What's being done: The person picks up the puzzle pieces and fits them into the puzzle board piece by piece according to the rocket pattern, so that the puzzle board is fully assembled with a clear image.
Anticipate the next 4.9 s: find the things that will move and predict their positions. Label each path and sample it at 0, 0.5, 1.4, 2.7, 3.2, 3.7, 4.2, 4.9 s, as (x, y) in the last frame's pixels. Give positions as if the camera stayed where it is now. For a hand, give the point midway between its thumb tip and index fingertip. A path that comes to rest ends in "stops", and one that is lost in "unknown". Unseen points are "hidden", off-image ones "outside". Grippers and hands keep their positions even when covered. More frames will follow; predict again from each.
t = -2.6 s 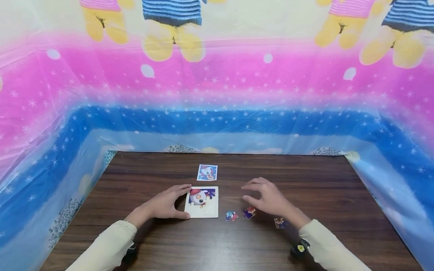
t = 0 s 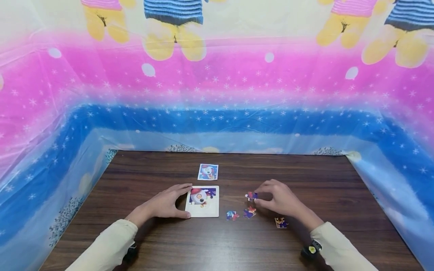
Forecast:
red and purple puzzle piece: (252, 196) (229, 197) (211, 198) stops
right hand: (249, 195) (227, 195) (210, 197) (221, 198) (229, 212) (228, 208) stops

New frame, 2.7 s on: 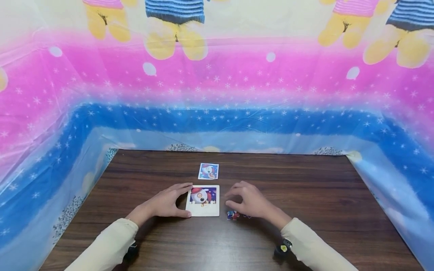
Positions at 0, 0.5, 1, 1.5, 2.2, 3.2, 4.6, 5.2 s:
light blue puzzle piece: (233, 215) (232, 215) (232, 213) (233, 212) (232, 210) (201, 205) (192, 208) (193, 210)
right hand: (221, 197) (229, 211) (229, 207) (230, 206) (228, 207) (199, 202) (191, 204) (202, 197)

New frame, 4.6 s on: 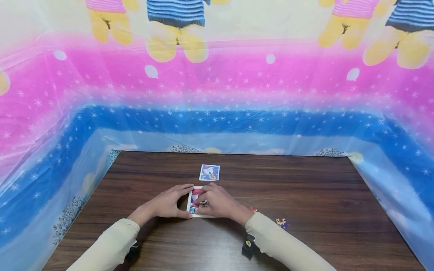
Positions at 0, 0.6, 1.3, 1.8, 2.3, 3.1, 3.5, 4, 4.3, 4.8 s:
purple and orange puzzle piece: (253, 210) (253, 210) (253, 210) (250, 213) (251, 212) (250, 212) (242, 208) (225, 207) (214, 206) (205, 208)
right hand: (192, 204) (203, 197) (238, 198) (247, 204) (246, 206) (246, 208) (240, 204) (222, 203) (213, 203) (204, 204)

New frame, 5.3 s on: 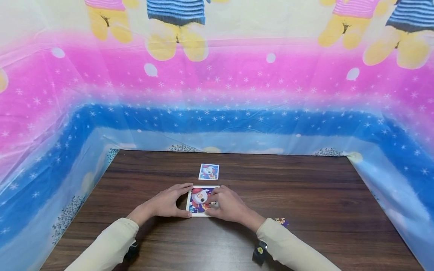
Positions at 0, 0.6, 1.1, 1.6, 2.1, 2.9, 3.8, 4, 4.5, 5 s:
yellow and purple puzzle piece: (282, 222) (282, 222) (282, 222) (282, 222) (282, 222) (281, 222) (281, 221) (281, 221) (279, 219) (262, 211)
right hand: (202, 204) (201, 205) (205, 201) (230, 197) (254, 199) (274, 217) (276, 221) (274, 220) (273, 217) (257, 209)

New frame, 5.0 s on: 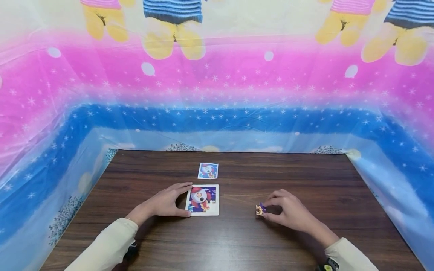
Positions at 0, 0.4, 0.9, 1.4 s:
yellow and purple puzzle piece: (261, 210) (244, 206) (223, 205) hidden
right hand: (257, 207) (241, 204) (220, 203) unknown

